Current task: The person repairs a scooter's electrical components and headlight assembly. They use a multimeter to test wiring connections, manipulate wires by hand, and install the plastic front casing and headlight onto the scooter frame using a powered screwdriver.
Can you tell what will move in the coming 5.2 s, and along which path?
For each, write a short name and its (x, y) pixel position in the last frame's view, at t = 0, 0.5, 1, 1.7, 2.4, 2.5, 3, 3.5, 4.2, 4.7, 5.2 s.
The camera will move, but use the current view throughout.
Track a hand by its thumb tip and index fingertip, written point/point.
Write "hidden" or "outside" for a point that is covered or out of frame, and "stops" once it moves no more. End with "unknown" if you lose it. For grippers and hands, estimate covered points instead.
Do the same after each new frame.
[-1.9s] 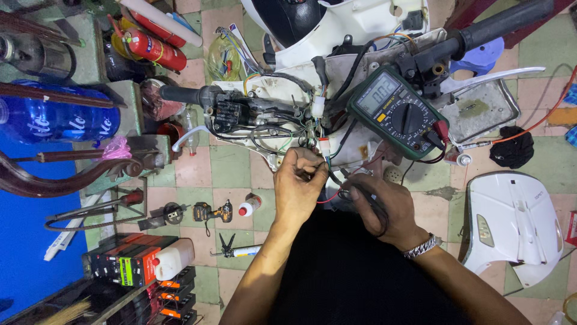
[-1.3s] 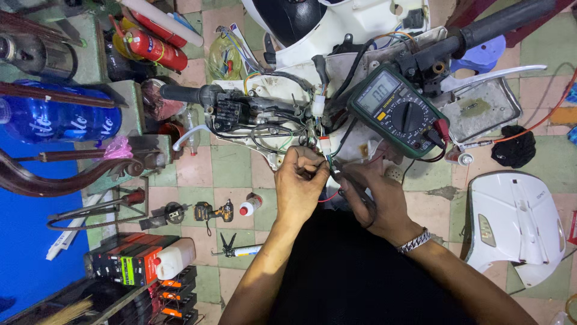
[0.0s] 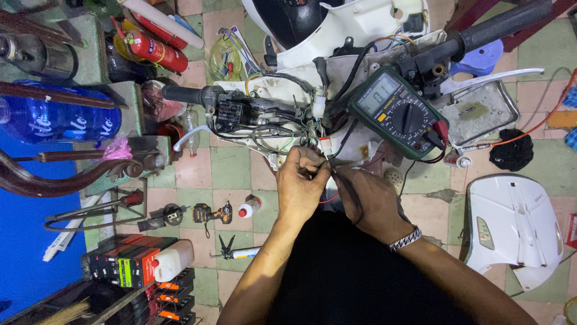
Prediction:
black multimeter probe: (346, 187) (346, 187) (345, 186) (357, 197) (337, 129) (322, 119) (304, 101) (305, 89) (295, 78) (297, 77) (293, 81)
small wiring connector on black cable: (252, 93) (252, 93) (252, 93) (252, 93) (266, 93) (271, 98) (267, 100) (268, 99) (262, 105) stops
left hand: (328, 164)/(318, 161) (327, 164)/(318, 161) (327, 163)/(317, 160) (208, 18)/(217, 43) (258, 94)/(256, 83) (262, 102)/(261, 92) (254, 106)/(264, 101) (253, 104)/(263, 107) (255, 111)/(262, 104) stops
right hand: (337, 181)/(340, 169) (337, 181)/(340, 169) (338, 181)/(340, 167) (346, 192)/(347, 182) (326, 138)/(331, 121) (310, 124)/(315, 107) (293, 99)/(298, 101) (294, 90)/(295, 86) (265, 97)/(274, 82) (266, 95)/(278, 81) (264, 99)/(274, 84)

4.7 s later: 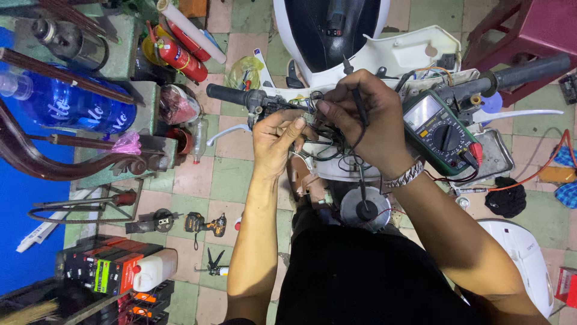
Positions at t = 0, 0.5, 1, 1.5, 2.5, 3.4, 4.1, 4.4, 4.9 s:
black multimeter probe: (355, 93) (352, 96) (346, 94) (431, 154) (387, 207) (372, 203) (373, 201) (374, 204) (377, 209)
small wiring connector on black cable: (310, 116) (309, 116) (306, 111) (295, 101) (294, 112) (301, 116) stops
left hand: (301, 121)/(306, 116) (300, 120)/(305, 116) (298, 116)/(301, 113) (283, 109)/(287, 102) (288, 115)/(282, 98) (352, 170)/(362, 155) (353, 168)/(359, 159) stops
right hand: (323, 106)/(337, 95) (320, 109)/(334, 96) (314, 105)/(328, 96) (423, 142)/(398, 122) (376, 199)/(381, 189) (367, 200)/(371, 188) (369, 201)/(372, 192) (368, 202)/(373, 192) (371, 206)/(375, 198)

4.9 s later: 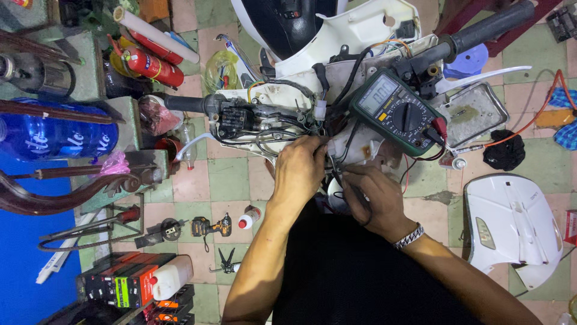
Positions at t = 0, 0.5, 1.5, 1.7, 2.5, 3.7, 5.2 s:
black multimeter probe: (350, 186) (348, 183) (346, 185) (347, 186) (442, 190) (483, 128) (492, 90)
white handlebar cover with instrument cluster: (346, 33) (346, 33) (346, 33) (346, 33) (356, 36) (349, 25) (331, 7)
left hand: (324, 145)/(326, 139) (327, 149)/(326, 141) (330, 148)/(325, 145) (330, 150)/(325, 146) (356, 36)/outside (363, 22)/(369, 30) (290, 80)/(298, 86)
right hand: (345, 184)/(346, 175) (343, 184)/(343, 175) (343, 186)/(341, 175) (342, 186)/(341, 176) (431, 178)/(449, 170) (469, 113)/(458, 97) (458, 78)/(475, 50)

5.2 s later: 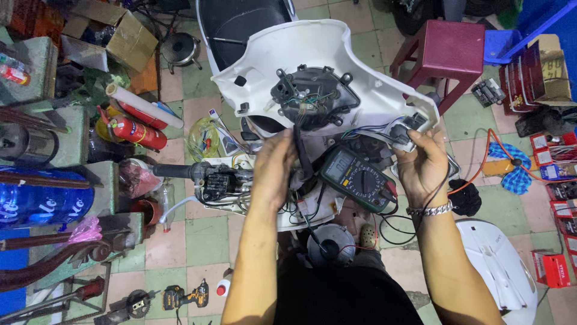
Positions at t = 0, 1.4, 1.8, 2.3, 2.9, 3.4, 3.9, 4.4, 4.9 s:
black multimeter probe: (439, 144) hidden (446, 157) (395, 130) (340, 100) (325, 103) (343, 134) (313, 151) (300, 143)
white handlebar cover with instrument cluster: (317, 83) (370, 101) (326, 85) (297, 104) (269, 200) (274, 214) (248, 224) (278, 218) (283, 210)
left hand: (285, 134)/(291, 139) (410, 197)/(408, 188) (286, 115)/(288, 114) (270, 142)/(265, 131) (288, 250)/(283, 236) (266, 275)/(267, 260) (204, 209)/(181, 192) (281, 140)/(267, 131) (285, 139)/(273, 127)
right hand: (414, 136)/(423, 117) (407, 182)/(404, 170) (418, 154)/(432, 140) (412, 127)/(426, 109) (325, 109)/(321, 92) (328, 118)/(313, 94) (329, 131)/(320, 115) (310, 160)/(306, 143) (308, 157)/(311, 152)

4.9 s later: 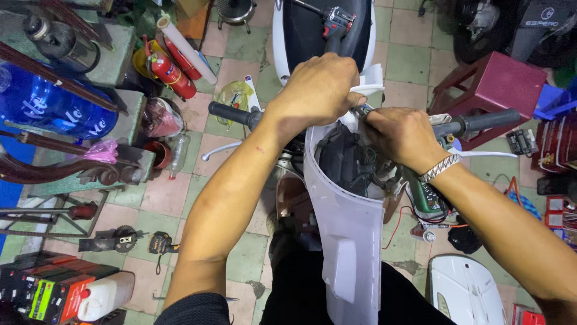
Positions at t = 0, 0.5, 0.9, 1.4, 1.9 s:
left hand: (361, 102)/(349, 89) (361, 104)/(349, 91) (358, 109)/(340, 102) (338, 106)/(323, 111) (334, 99)/(315, 102)
right hand: (369, 129)/(375, 124) (366, 125)/(373, 124) (362, 127)/(362, 124) (349, 121)/(350, 119) (356, 122)/(354, 115)

